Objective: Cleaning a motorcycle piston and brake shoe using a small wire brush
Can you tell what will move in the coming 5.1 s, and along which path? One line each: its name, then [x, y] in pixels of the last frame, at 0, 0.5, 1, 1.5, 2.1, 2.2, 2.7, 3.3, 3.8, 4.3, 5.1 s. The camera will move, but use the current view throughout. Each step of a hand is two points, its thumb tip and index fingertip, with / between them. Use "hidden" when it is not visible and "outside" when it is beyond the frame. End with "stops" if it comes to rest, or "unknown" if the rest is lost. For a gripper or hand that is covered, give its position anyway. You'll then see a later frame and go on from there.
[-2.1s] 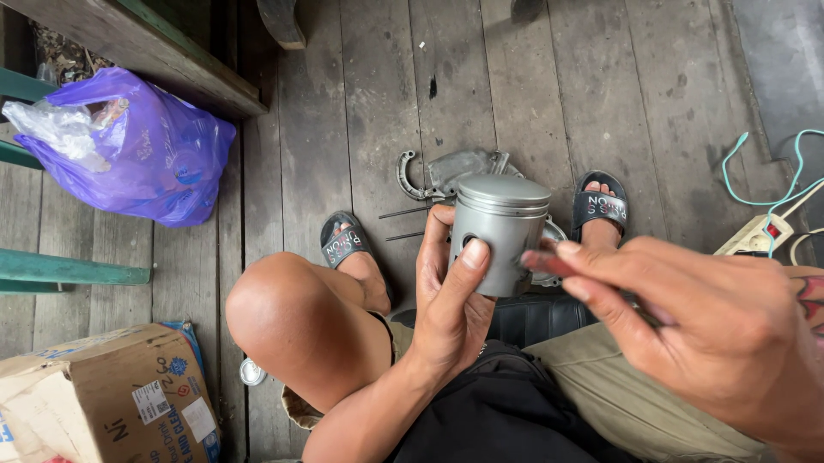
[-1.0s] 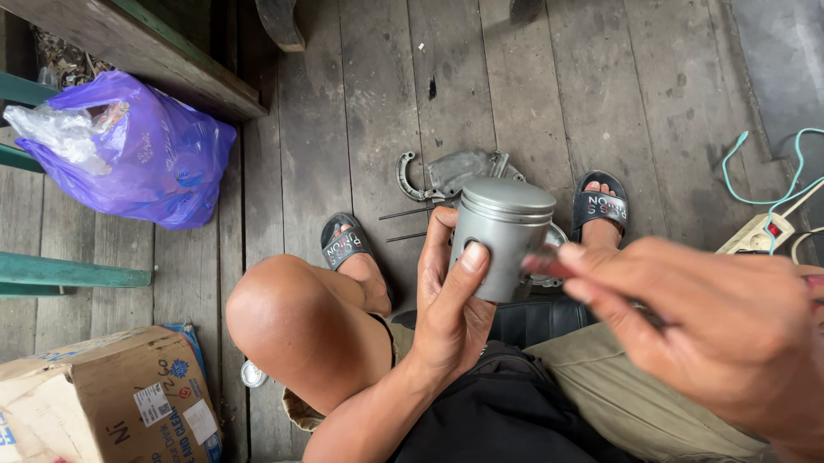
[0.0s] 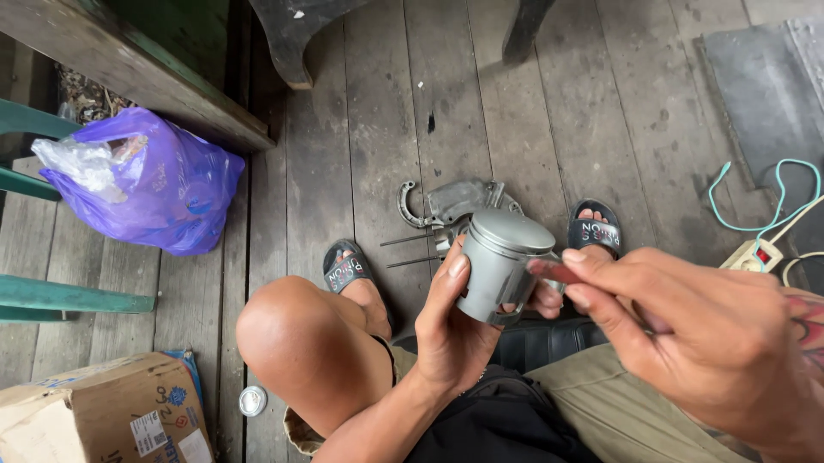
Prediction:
silver metal piston: [501, 266] hidden hidden [512, 283] [543, 288] [541, 285] [553, 288] [478, 202] [490, 178] [488, 176] [480, 183]
small red-handled wire brush: [605, 289] [575, 317] [615, 289] [635, 310] [629, 319] [628, 319] [630, 322] [736, 289] hidden hidden hidden
left hand: [466, 263]/[520, 236] [466, 271]/[502, 228] [477, 292]/[484, 247] [482, 309]/[499, 252] [507, 326]/[499, 255] [493, 317]/[496, 253] [496, 325]/[493, 256] [453, 212]/[399, 144] [481, 219]/[483, 184] [480, 221]/[482, 187] [479, 231]/[472, 192]
right hand: [586, 286]/[584, 259] [559, 324]/[539, 296] [587, 299]/[590, 265] [594, 330]/[574, 239] [587, 344]/[562, 257] [587, 340]/[565, 254] [593, 351]/[571, 255] [703, 293]/[720, 210] [597, 198]/[618, 185] [583, 210]/[608, 195] [575, 222]/[597, 194]

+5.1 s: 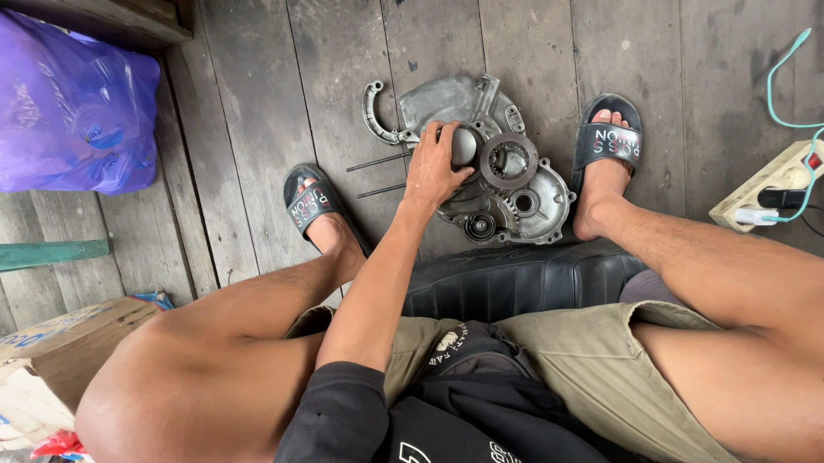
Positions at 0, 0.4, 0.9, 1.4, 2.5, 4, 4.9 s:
silver metal piston: [460, 148] [432, 176] stops
small red-handled wire brush: hidden hidden [603, 447] hidden hidden outside outside
curved metal brake shoe: [372, 121] [372, 121] [338, 153] [135, 198] outside hidden hidden
left hand: [465, 171]/[456, 123] [409, 126]/[385, 111] [354, 158]/[345, 163] [167, 188]/[165, 208] outside outside outside
right hand: [586, 160]/[617, 120] [574, 161]/[605, 129] outside/[547, 413] outside unknown

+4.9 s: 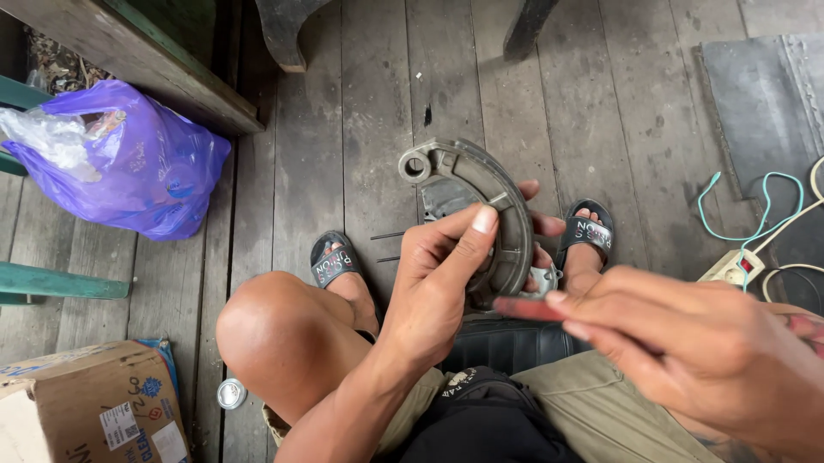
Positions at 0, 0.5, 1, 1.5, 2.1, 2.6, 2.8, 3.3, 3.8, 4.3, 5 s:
small red-handled wire brush: [579, 318] [585, 307] [606, 261] [569, 270] [602, 244] [599, 291] [632, 269] [549, 314] [549, 300] [560, 289] [577, 288]
curved metal brake shoe: [502, 208] [490, 202] [498, 201] [492, 189] [508, 189] [486, 206] [508, 219] [492, 226] [465, 215] [456, 213] [459, 214]
left hand: [490, 216]/[538, 226] [478, 207]/[526, 190] [498, 217]/[528, 213] [501, 218]/[515, 204] [513, 220]/[516, 181] [461, 198]/[528, 190] [486, 212]/[530, 247] [471, 202]/[523, 234] [442, 199]/[499, 206] [429, 205]/[489, 208] [436, 213]/[497, 215]
right hand: [594, 335]/[567, 307] [597, 310]/[575, 296] [612, 271]/[591, 243] [578, 288]/[562, 255] [594, 259]/[586, 237] [596, 296]/[584, 263] [618, 292]/[605, 251] [563, 322]/[556, 310] [556, 315]/[554, 301] [565, 303]/[559, 285] [577, 302]/[564, 278]

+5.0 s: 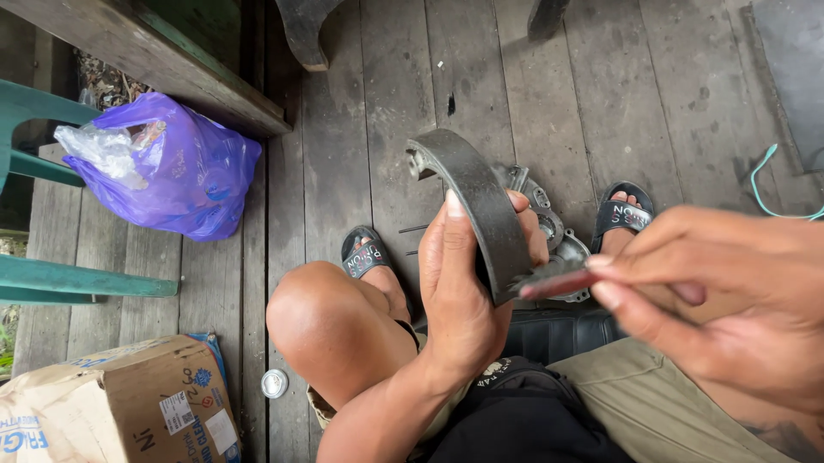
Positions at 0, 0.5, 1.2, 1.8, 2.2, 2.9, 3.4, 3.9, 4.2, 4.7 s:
small red-handled wire brush: [609, 277] [612, 273] [575, 284] [585, 269] [615, 269] [607, 267] [599, 252] [586, 273] [598, 266] [593, 267]
curved metal brake shoe: [483, 206] [492, 209] [491, 222] [491, 215] [492, 212] [491, 210] [488, 210] [484, 204] [478, 201] [494, 209]
left hand: [460, 206]/[522, 206] [469, 200]/[529, 200] [481, 197]/[516, 189] [470, 195]/[517, 192] [468, 195]/[514, 188] [467, 207]/[518, 195] [456, 192]/[506, 183] [460, 198]/[508, 188] [454, 196]/[502, 182] [466, 193]/[522, 187]
right hand: [609, 291]/[595, 266] [615, 291]/[599, 261] [588, 296]/[580, 280] [592, 287]/[592, 277] [611, 287]/[604, 265] [603, 287]/[589, 261] [599, 275]/[589, 251] [594, 293]/[585, 272] [602, 282]/[595, 262] [600, 285]/[588, 261]

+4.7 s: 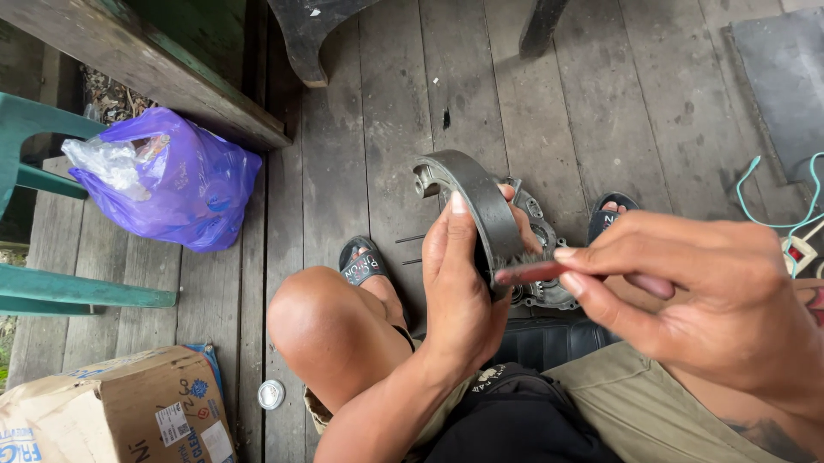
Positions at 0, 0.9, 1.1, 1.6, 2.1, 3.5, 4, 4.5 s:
small red-handled wire brush: [579, 268] [611, 240] [564, 279] [626, 253] [610, 256] [555, 256] [553, 305] [547, 292]
curved metal brake shoe: [484, 213] [484, 221] [491, 214] [459, 210] [443, 211] [392, 239] [394, 233] [400, 230]
left hand: [457, 198]/[510, 191] [460, 196]/[501, 189] [463, 198]/[509, 191] [433, 197]/[477, 185] [422, 209]/[469, 187] [390, 254]/[421, 217] [388, 240]/[422, 209] [399, 237]/[431, 203]
right hand: [587, 285]/[575, 261] [604, 261]/[591, 239] [569, 294]/[558, 271] [616, 273]/[598, 253] [603, 276]/[586, 252] [549, 274]/[542, 261] [545, 319]/[537, 303] [534, 308]/[530, 292]

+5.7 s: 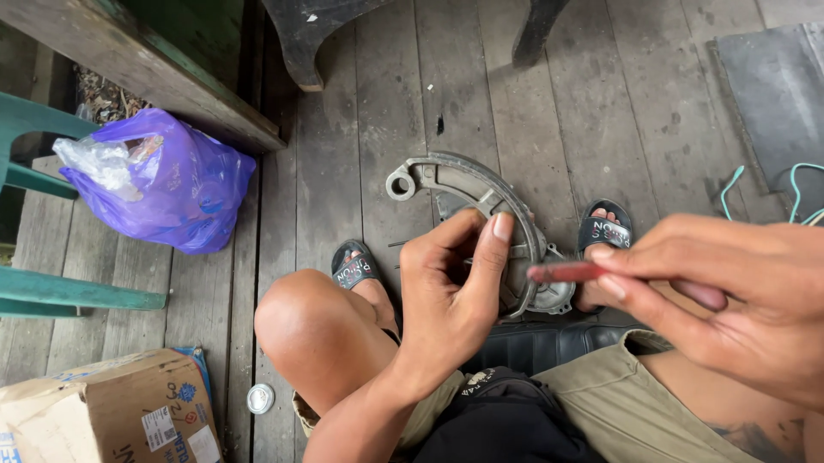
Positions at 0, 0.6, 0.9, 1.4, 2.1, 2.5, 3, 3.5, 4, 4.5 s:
small red-handled wire brush: [621, 273] [655, 220] [640, 253] [657, 239] [611, 287] [642, 202] [564, 307] [624, 253] [642, 224] [571, 323]
curved metal brake shoe: [502, 210] [572, 251] [518, 220] [550, 239] [506, 214] [577, 255] [511, 214] [532, 223] [552, 241] [501, 225]
left hand: [505, 227]/[497, 272] [575, 286]/[550, 316] [529, 247]/[522, 280] [553, 265]/[533, 299] [497, 226]/[507, 267] [556, 268]/[582, 295] [492, 220]/[535, 238] [511, 230]/[554, 239] [527, 249]/[560, 264] [487, 221]/[539, 204]
right hand: [616, 287]/[594, 269] [631, 228]/[624, 211] [623, 270]/[611, 251] [642, 252]/[629, 232] [611, 296]/[588, 281] [623, 204]/[631, 188] [563, 322]/[561, 307] [601, 263]/[597, 242] [629, 222]/[629, 213] [577, 336]/[564, 312]

